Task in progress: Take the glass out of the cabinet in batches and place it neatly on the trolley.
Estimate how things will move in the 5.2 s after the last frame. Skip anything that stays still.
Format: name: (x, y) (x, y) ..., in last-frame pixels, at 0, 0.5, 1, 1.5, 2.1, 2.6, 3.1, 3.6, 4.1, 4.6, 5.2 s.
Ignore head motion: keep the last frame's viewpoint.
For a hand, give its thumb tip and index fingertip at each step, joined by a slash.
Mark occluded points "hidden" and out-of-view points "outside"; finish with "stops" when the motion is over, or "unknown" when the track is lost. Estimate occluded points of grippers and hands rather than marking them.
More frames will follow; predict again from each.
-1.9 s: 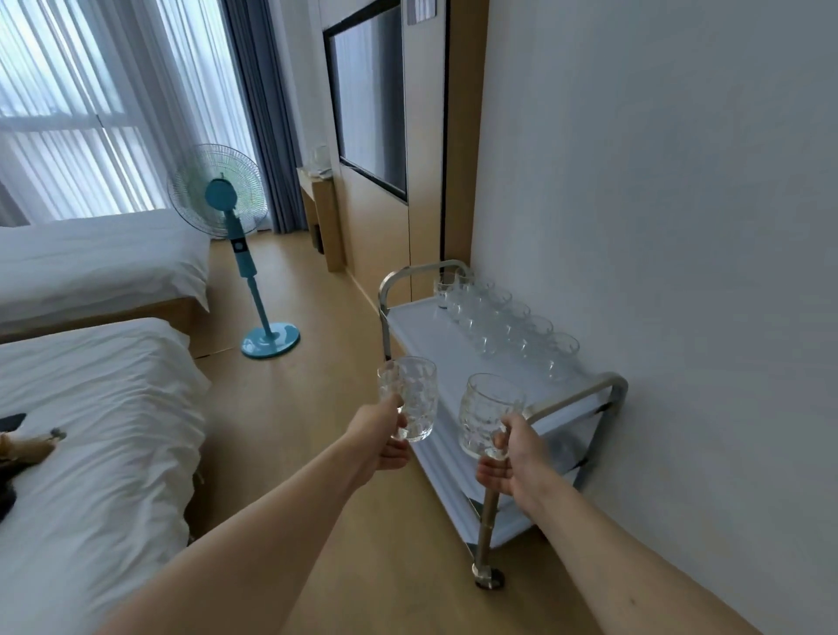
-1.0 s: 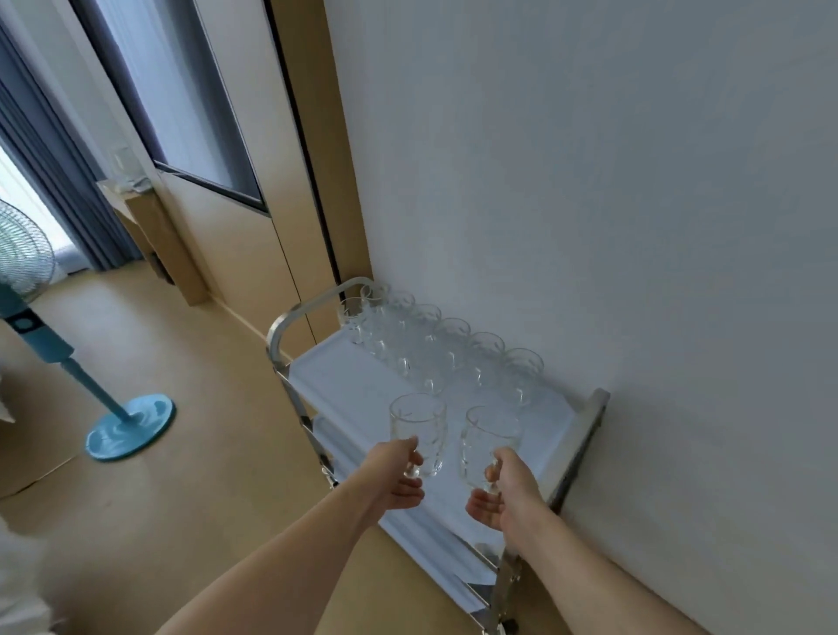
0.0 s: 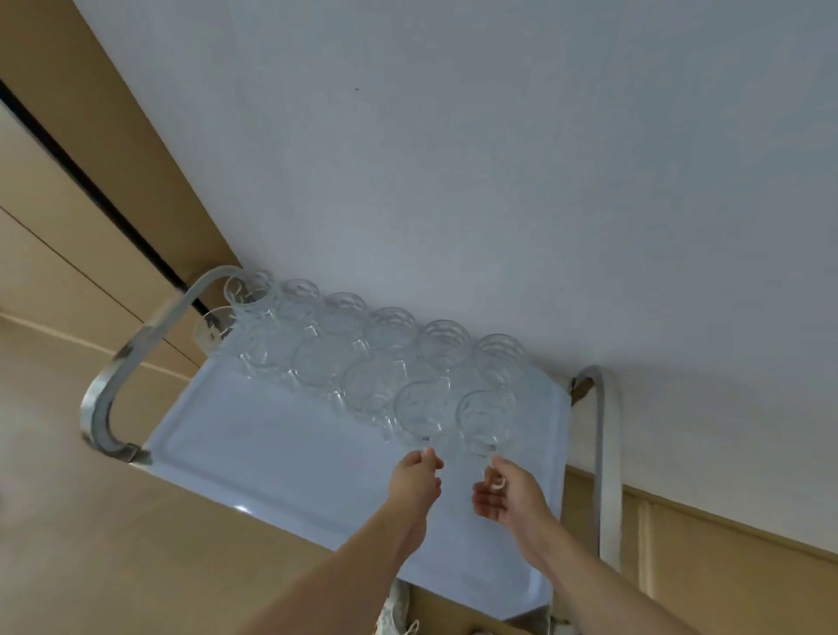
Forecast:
clear dimpled glass mug: (424, 411) (426, 398) (429, 396) (461, 463) hidden hidden hidden hidden hidden hidden hidden
clear dimpled glass mug: (486, 422) (482, 410) (484, 413) (518, 473) hidden hidden hidden hidden hidden hidden hidden
left hand: (427, 451)/(444, 468) (441, 437)/(457, 451) (455, 436)/(453, 451) (667, 510)/(637, 453) unknown
right hand: (494, 464)/(485, 484) (485, 455)/(473, 466) (492, 452)/(494, 461) (689, 557)/(710, 517) unknown

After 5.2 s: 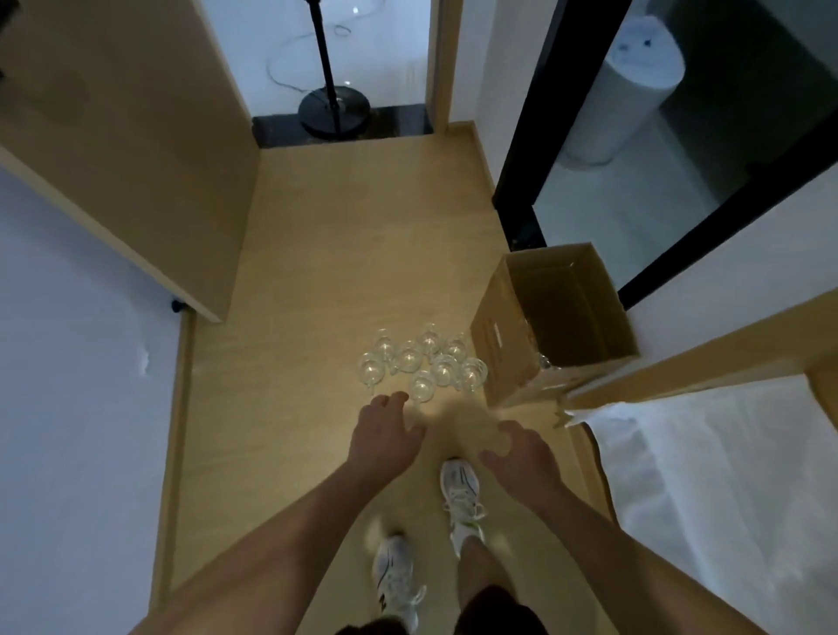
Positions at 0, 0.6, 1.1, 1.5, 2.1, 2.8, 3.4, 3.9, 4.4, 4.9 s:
clear dimpled glass mug: (422, 386) (422, 386) (419, 391) (419, 388) (417, 370) (205, 17) outside hidden hidden hidden
clear dimpled glass mug: (471, 374) (471, 374) (471, 374) (474, 376) (486, 366) (370, 20) outside hidden hidden hidden
left hand: (424, 424)/(402, 395) (430, 397)/(414, 393) (427, 401)/(416, 402) (423, 402)/(425, 407) (422, 383)/(423, 392) (212, 15)/(236, 52) outside unknown
right hand: (478, 452)/(499, 428) (476, 397)/(488, 391) (467, 399)/(473, 398) (464, 394)/(465, 394) (480, 386)/(484, 387) (382, 50)/(394, 67) outside/(74, 130) unknown

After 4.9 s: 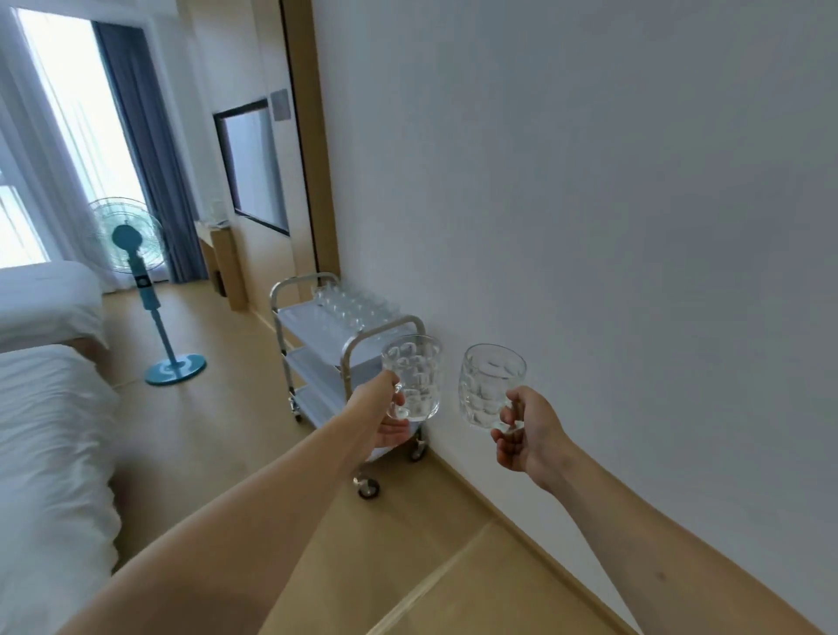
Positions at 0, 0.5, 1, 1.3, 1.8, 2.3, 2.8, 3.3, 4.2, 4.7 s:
clear dimpled glass mug: (412, 377) (306, 321) (247, 322) (211, 312) (197, 307) (216, 294) (228, 287) (233, 280) (276, 287) (296, 293)
clear dimpled glass mug: (491, 385) (367, 318) (297, 309) (253, 299) (229, 292) (242, 283) (249, 282) (244, 277) (282, 280) (297, 287)
left hand: (399, 382)/(404, 405) (296, 329)/(301, 342) (237, 326)/(242, 338) (201, 314)/(207, 325) (186, 308)/(191, 318) (209, 295)/(212, 303) (222, 288)/(223, 295) (228, 281)/(227, 287) (273, 290)/(272, 296) (289, 299)/(291, 303)
right hand: (507, 401)/(512, 422) (381, 330)/(385, 339) (313, 318)/(316, 324) (272, 309)/(273, 314) (248, 301)/(247, 304) (257, 294)/(255, 295) (263, 292)/(260, 294) (257, 289)/(251, 289) (288, 297)/(281, 297) (300, 306)/(293, 306)

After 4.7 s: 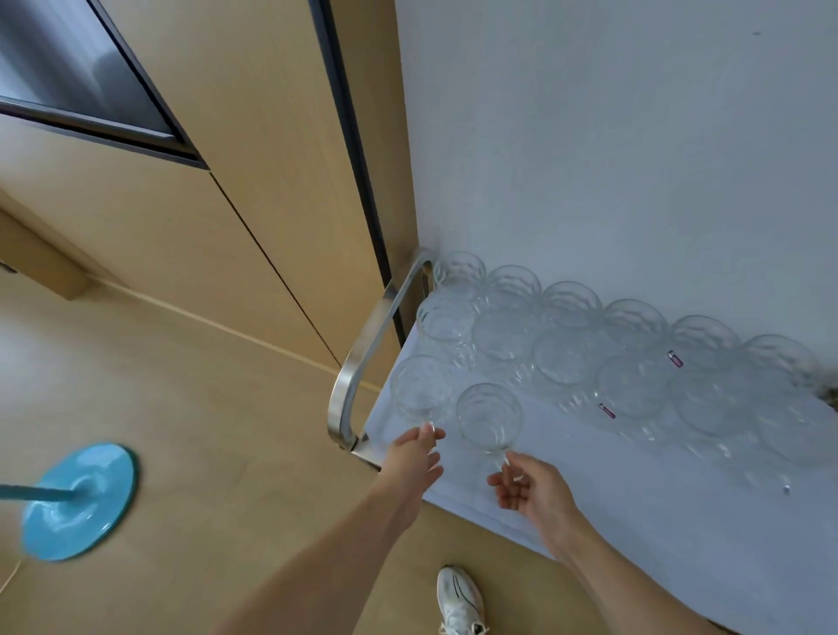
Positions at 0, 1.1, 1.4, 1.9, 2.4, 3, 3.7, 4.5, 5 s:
clear dimpled glass mug: (424, 389) (431, 372) (425, 373) hidden hidden hidden hidden hidden hidden
clear dimpled glass mug: (488, 419) (486, 391) (490, 404) (490, 404) hidden hidden hidden hidden hidden
left hand: (428, 426)/(442, 436) (451, 400)/(452, 414) (437, 407)/(430, 424) (511, 371)/(508, 351) outside unknown
right hand: (507, 456)/(505, 480) (506, 428)/(503, 439) (512, 439)/(519, 439) (562, 449)/(588, 434) outside unknown

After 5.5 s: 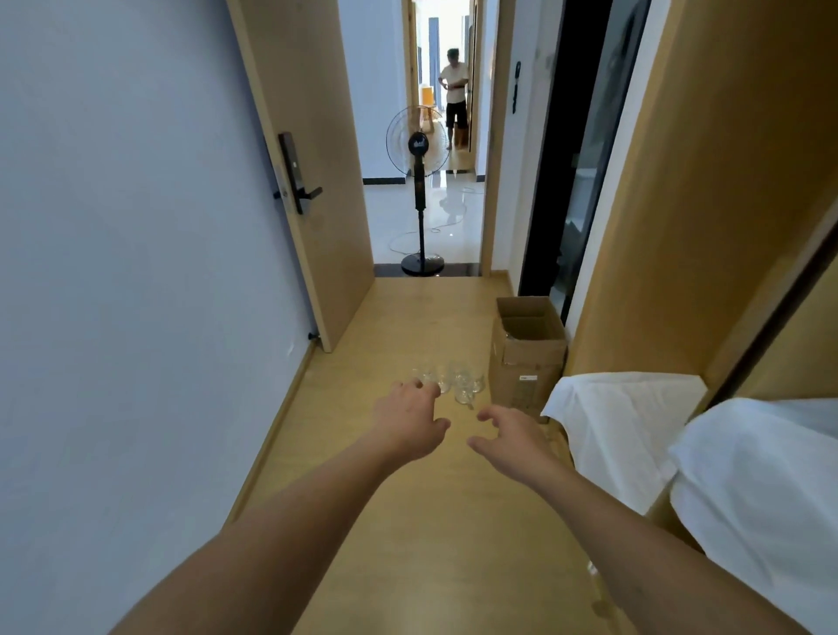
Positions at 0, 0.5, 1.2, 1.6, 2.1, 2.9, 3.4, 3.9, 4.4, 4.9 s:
clear dimpled glass mug: (413, 385) (413, 385) (413, 385) (413, 385) (413, 385) (413, 385) (413, 385) (419, 364) (413, 260) (384, 178)
clear dimpled glass mug: (463, 393) (463, 393) (463, 393) (463, 393) (463, 393) (463, 393) (467, 393) (462, 373) (453, 266) (427, 182)
left hand: (450, 416)/(438, 388) (415, 339)/(410, 326) (411, 305)/(405, 300) (421, 297)/(413, 296) (420, 315)/(413, 317) (418, 386)/(409, 385) (418, 393)/(420, 393) (424, 366)/(424, 368) (413, 252)/(412, 255) (383, 170)/(384, 175)
right hand: (465, 434)/(477, 412) (431, 355)/(443, 346) (429, 323)/(439, 321) (446, 304)/(452, 306) (447, 319)/(452, 325) (453, 395)/(463, 396) (461, 397)/(463, 398) (455, 376)/(456, 376) (445, 263)/(447, 268) (425, 181)/(425, 185)

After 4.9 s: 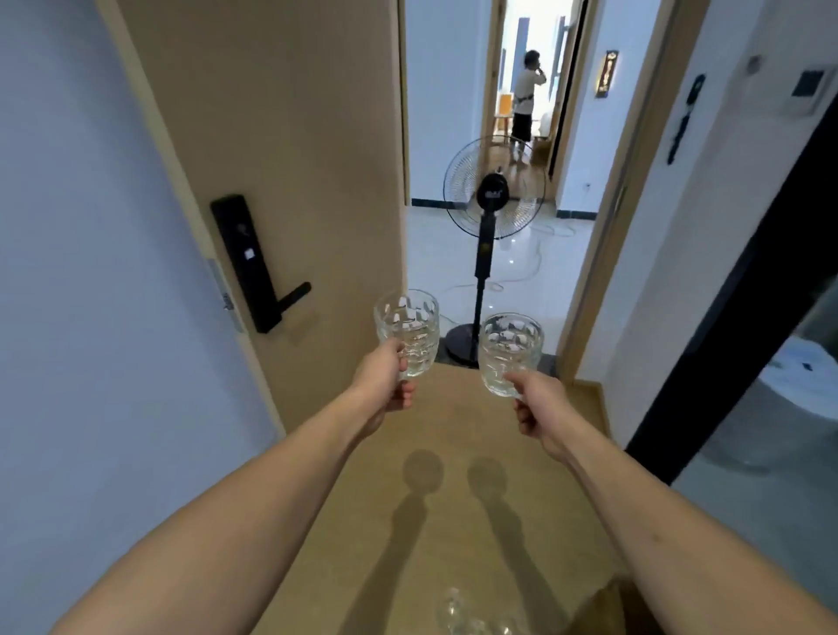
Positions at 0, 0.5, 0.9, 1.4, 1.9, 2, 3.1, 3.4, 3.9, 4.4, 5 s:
clear dimpled glass mug: (407, 331) (149, 477) hidden hidden hidden hidden hidden hidden hidden hidden hidden
clear dimpled glass mug: (509, 354) (336, 407) outside hidden hidden hidden hidden hidden hidden hidden hidden
left hand: (399, 345)/(400, 364) (139, 505)/(159, 542) unknown
right hand: (507, 376)/(505, 384) (363, 422)/(378, 459) outside unknown

